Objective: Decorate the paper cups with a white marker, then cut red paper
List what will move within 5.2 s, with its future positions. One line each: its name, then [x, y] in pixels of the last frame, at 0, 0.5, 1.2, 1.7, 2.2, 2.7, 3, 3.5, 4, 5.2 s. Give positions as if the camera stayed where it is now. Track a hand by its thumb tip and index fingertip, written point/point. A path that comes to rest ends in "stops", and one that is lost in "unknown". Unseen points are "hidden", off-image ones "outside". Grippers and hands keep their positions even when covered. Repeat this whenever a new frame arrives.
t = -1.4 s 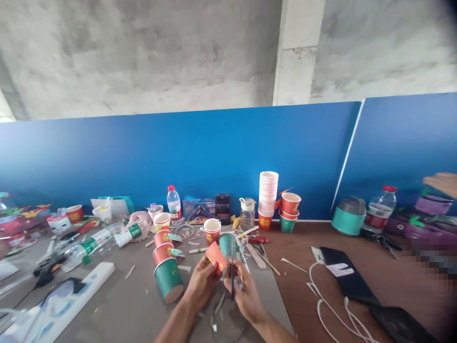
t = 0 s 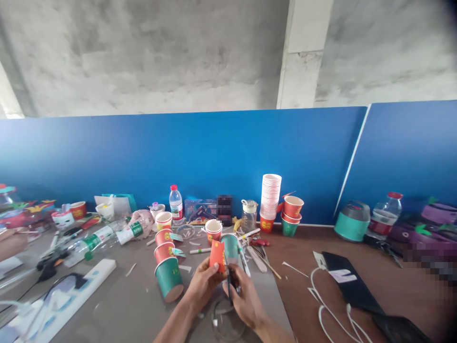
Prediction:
black-handled scissors: [228, 276] [230, 274] [231, 276] [232, 274] [233, 272] [233, 273] [230, 274] [226, 292] [226, 290] [228, 286]
red paper cup piece: [218, 256] [221, 259] [221, 260] [221, 260] [219, 257] [216, 256] [210, 253] [208, 261] [208, 261] [215, 263]
left hand: [220, 265]/[221, 262] [225, 269]/[228, 266] [226, 271]/[229, 267] [224, 270]/[226, 271] [218, 264]/[218, 262] [214, 260]/[212, 252] [204, 254]/[201, 246] [200, 251]/[200, 252] [201, 251]/[202, 251] [208, 256]/[208, 256]

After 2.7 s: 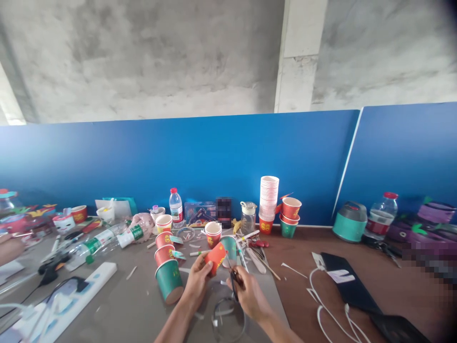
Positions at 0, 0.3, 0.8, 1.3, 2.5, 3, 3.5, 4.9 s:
black-handled scissors: [232, 274] [229, 275] [225, 292] [225, 291] [227, 287] [230, 279] hidden [232, 282]
red paper cup piece: [216, 257] [210, 255] [207, 262] [207, 262] [214, 264] [220, 264] stops
left hand: [213, 261]/[211, 254] [203, 255]/[200, 247] [200, 253]/[200, 253] [200, 253]/[201, 252] [207, 257]/[207, 258] [214, 262]/[212, 265] [217, 264]/[213, 268] [222, 271]/[222, 276]
right hand: [231, 278]/[229, 280] [228, 286]/[228, 287] [225, 303]/[223, 302] [228, 302]/[223, 300] [231, 298]/[225, 293] [230, 292]/[225, 287] unknown

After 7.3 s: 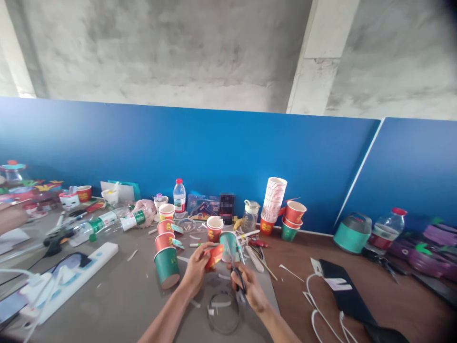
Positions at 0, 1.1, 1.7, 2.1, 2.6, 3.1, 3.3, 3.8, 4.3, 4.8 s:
black-handled scissors: [235, 270] [233, 272] [232, 273] [232, 272] [232, 271] [232, 271] [232, 271] [231, 271] [229, 274] [226, 280]
left hand: [212, 251]/[211, 244] [212, 252]/[205, 242] [213, 251]/[207, 244] [214, 252]/[210, 246] [215, 254]/[212, 246] [216, 255]/[214, 248] [215, 254]/[213, 247] [212, 251]/[210, 240] [209, 250]/[207, 238] [203, 245]/[199, 240]
right hand: [233, 271]/[229, 272] [228, 275]/[227, 274] [227, 276]/[226, 275] [227, 274]/[227, 274] [227, 273]/[226, 274] [227, 271]/[225, 273] [226, 273]/[225, 274] [224, 274]/[225, 276] [225, 278]/[226, 282] [224, 288]/[222, 289]

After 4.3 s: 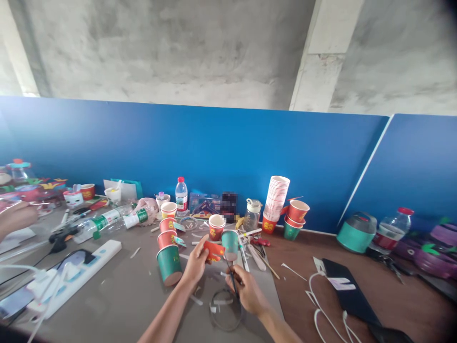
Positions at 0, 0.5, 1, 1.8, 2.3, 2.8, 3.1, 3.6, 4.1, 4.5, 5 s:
left hand: [211, 248]/[209, 236] [205, 243]/[201, 238] [204, 243]/[203, 245] [204, 243]/[203, 245] [206, 244]/[204, 247] [208, 246]/[207, 248] [207, 246]/[207, 247] [208, 246]/[207, 247] [210, 249]/[208, 249] stops
right hand: [227, 276]/[228, 280] [226, 286]/[224, 287] [227, 288]/[223, 289] [226, 289]/[223, 289] [226, 288]/[223, 288] [226, 286]/[224, 287] [226, 286]/[223, 288] [226, 287]/[223, 286] stops

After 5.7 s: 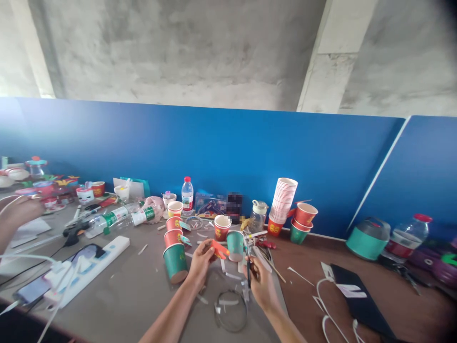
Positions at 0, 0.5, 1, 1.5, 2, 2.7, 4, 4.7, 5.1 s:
black-handled scissors: [248, 263] [238, 268] [239, 273] [234, 282] [234, 275] [240, 270] hidden [244, 273] [240, 274]
red paper cup piece: [219, 250] [214, 243] [214, 242] [214, 243] [215, 242] [212, 242] [236, 264] [212, 246] [211, 248]
left hand: [216, 247]/[213, 242] [213, 245]/[207, 246] [214, 247]/[208, 241] [215, 248]/[209, 249] [214, 247]/[209, 247] [211, 246]/[206, 246] [232, 265]/[231, 265] [211, 249]/[213, 247] [208, 249]/[211, 245]
right hand: [243, 265]/[242, 262] [243, 276]/[238, 268] [242, 282]/[238, 270] [236, 288]/[235, 268] [239, 284]/[233, 271] [248, 279]/[239, 272] [243, 266]/[243, 279] [249, 269]/[247, 267] [245, 274]/[242, 269]

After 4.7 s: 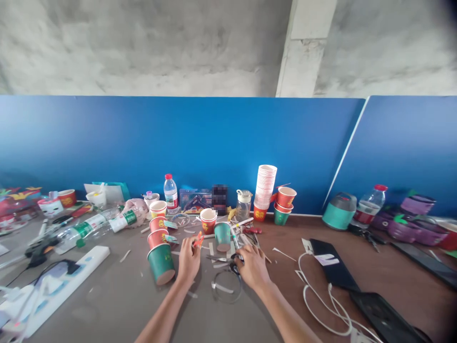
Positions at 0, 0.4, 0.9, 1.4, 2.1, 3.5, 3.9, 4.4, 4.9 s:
black-handled scissors: [231, 262] [228, 265] [227, 266] [229, 272] [229, 272] [231, 258] [226, 259] [225, 257] [232, 252]
red paper cup piece with yellow characters: hidden hidden [232, 251] [237, 242] [209, 246] [195, 239] [198, 240] [198, 240] [227, 271]
left hand: [198, 245]/[200, 242] [195, 245]/[198, 240] [206, 250]/[212, 250] [207, 250]/[212, 251] [214, 248]/[219, 254] [197, 239]/[196, 240] [200, 240]/[199, 240] [200, 240]/[200, 241] [231, 273]/[231, 269]
right hand: [237, 257]/[235, 255] [233, 263]/[231, 259] [228, 266]/[227, 262] [243, 250]/[239, 249] [229, 265]/[222, 257] [231, 258]/[227, 252] [223, 264]/[221, 255] [223, 262]/[221, 250] [229, 255]/[229, 245]

